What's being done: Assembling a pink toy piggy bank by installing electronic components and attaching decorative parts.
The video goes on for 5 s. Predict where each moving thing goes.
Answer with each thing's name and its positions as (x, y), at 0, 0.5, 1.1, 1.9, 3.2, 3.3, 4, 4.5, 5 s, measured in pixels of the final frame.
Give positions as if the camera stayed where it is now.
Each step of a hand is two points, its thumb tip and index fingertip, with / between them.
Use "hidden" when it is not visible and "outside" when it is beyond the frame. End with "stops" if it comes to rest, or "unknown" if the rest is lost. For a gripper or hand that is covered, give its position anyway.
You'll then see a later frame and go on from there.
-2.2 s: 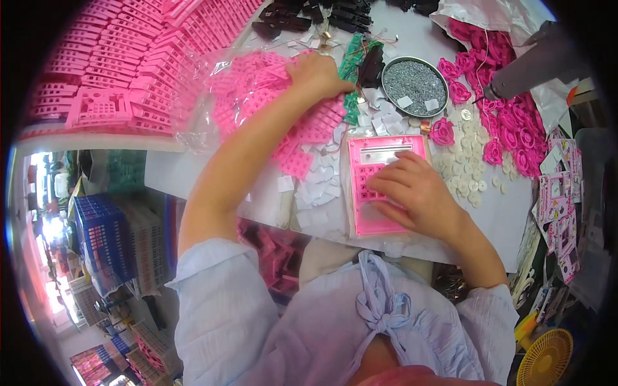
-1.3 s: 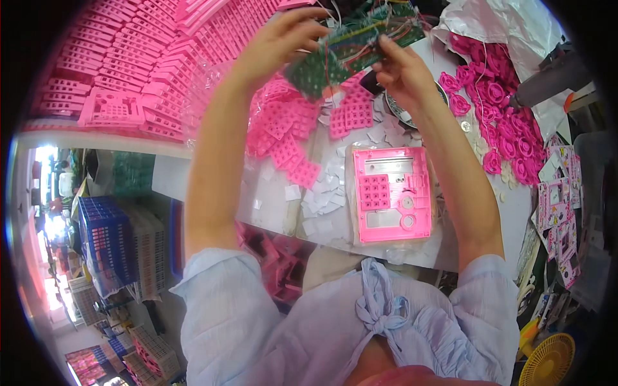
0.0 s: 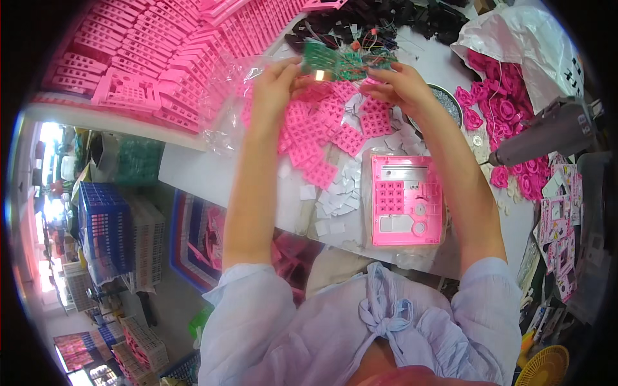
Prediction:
brown-backed circuit board with wires: hidden (345, 72) (400, 108) (351, 163) (358, 179) (359, 180) (375, 196) (419, 247) (414, 204)
bunch of green circuit boards: (346, 64) (368, 61) (370, 73) stops
left hand: (297, 67)/(302, 64) (335, 75)/(324, 73) (353, 141)/(353, 122) (342, 169)/(368, 156) (349, 186)/(371, 159) (348, 186)/(369, 159) (369, 202)/(379, 187) (399, 247)/(416, 236) (382, 260)/(389, 225)
right hand: (369, 71)/(373, 68) (398, 114)/(391, 105) (420, 104)/(403, 93) (416, 164)/(396, 168) (390, 206)/(383, 178) (395, 209)/(386, 181) (471, 234)/(464, 235) (451, 262)/(450, 230) (416, 200)/(403, 182)

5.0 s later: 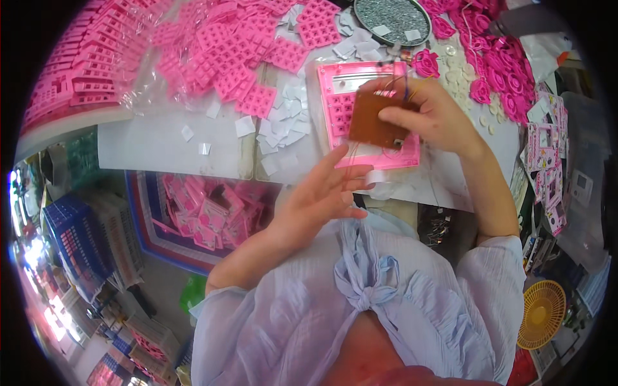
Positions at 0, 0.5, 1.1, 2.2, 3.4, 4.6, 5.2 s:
brown-backed circuit board with wires: (380, 120) (358, 114) (349, 110) stops
gray electric screwdriver: (531, 19) (531, 19) hidden (535, 35) (544, 146) (518, 114) (496, 106)
left hand: (351, 195)/(352, 150) (318, 184)/(316, 154) (352, 173)/(350, 133) (388, 3)/(376, 2) (370, 147)/(373, 139) (369, 128)/(370, 119) (379, 15)/(376, 12)
right hand: (383, 115)/(362, 94) (358, 106)/(347, 81) (365, 120)/(360, 81) unknown

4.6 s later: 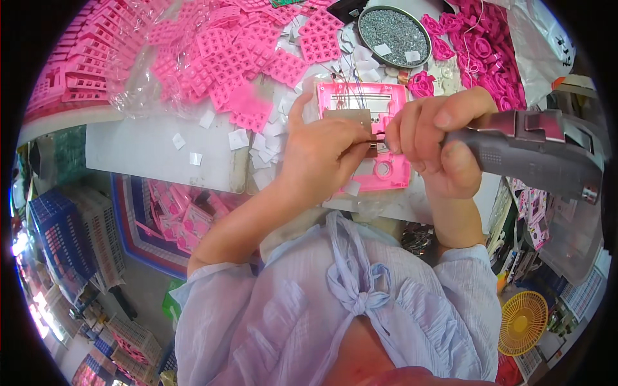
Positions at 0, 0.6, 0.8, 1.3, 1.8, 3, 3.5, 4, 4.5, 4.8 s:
gray electric screwdriver: (512, 152) (493, 140) (484, 149) (469, 167) (522, 152) (451, 90) (458, 54) (534, 63) stops
left hand: (363, 149)/(366, 141) (381, 32)/(377, 28) (381, 33)/(378, 30) (380, 36)/(378, 35) (389, 55)/(387, 54) (329, 204)/(322, 196) (347, 185)/(349, 179) (324, 151)/(325, 143) (341, 171)/(344, 159) (342, 165)/(343, 152)
right hand: (452, 154)/(446, 105) (402, 142)/(402, 111) (387, 153)/(387, 125) (353, 169)/(367, 158) (460, 156)/(452, 115) (332, 101)/(338, 92) (364, 92)/(371, 44) (361, 155)/(353, 142) (358, 159)/(358, 151) (360, 159)/(360, 151)

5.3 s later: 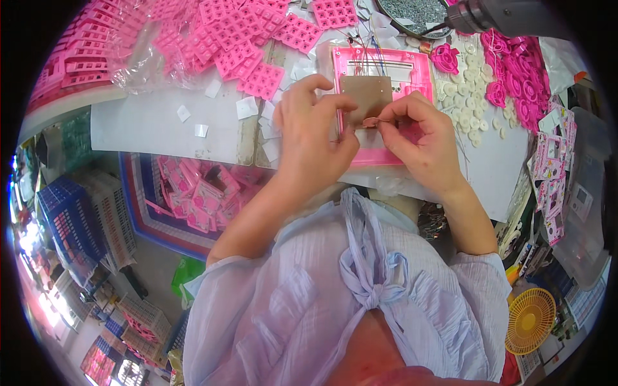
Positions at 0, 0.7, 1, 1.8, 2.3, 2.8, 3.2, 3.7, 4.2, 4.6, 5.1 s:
left hand: (350, 130)/(351, 119) (355, 134)/(357, 125) (361, 137)/(360, 128) (356, 129)/(363, 115) (354, 125)/(356, 109) (311, 130)/(305, 126) (362, 87)/(362, 89) (366, 142)/(372, 135) (391, 176)/(401, 165) (393, 174)/(408, 163) (387, 178)/(412, 159)
right hand: (383, 130)/(382, 120) (378, 124)/(381, 112) (377, 134)/(378, 122) (373, 150)/(372, 140) (380, 159)/(372, 142) (374, 155)/(366, 133) (371, 172)/(359, 140) (399, 152)/(395, 128) (423, 164)/(425, 156) (418, 164)/(422, 155) (431, 135)/(425, 117)

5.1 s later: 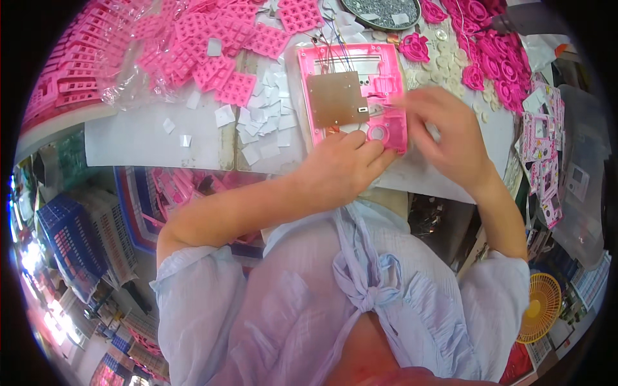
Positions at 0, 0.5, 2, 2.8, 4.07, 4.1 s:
left hand: (367, 172)/(391, 151) (340, 81)/(335, 69) (354, 72)/(351, 67) (351, 71)/(348, 65) (356, 71)/(355, 64) (356, 71)/(355, 64)
right hand: (406, 124)/(398, 107) (359, 59)/(369, 59) (374, 97)/(383, 99) (382, 87)/(385, 80) (393, 100)/(379, 91) (395, 100)/(379, 91)

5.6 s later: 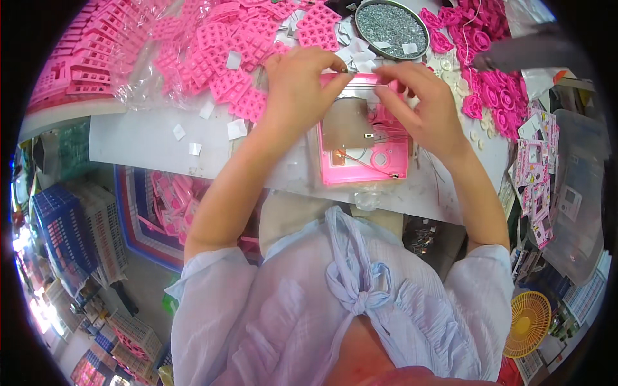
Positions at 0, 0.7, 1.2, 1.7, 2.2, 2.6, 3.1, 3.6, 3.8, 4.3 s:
black plastic slot part: (343, 6) (343, 6) (340, 7) (394, 77) (355, 119) (354, 119) (358, 121) (351, 121) stops
left hand: (347, 76)/(337, 67) (347, 100)/(347, 92) (343, 109)/(345, 104) (328, 99)/(329, 95) (337, 103)/(344, 97) (337, 108)/(346, 100) (338, 113)/(342, 107) (338, 115)/(341, 106) (345, 109)/(340, 104) (346, 110)/(338, 106)
right hand: (379, 96)/(378, 84) (372, 103)/(361, 88) (346, 2)/outside (390, 56)/(395, 36) (352, 137)/(355, 88) (356, 136)/(357, 91) (374, 134)/(364, 103) (373, 134)/(361, 111) (374, 136)/(367, 116) (370, 146)/(370, 124)

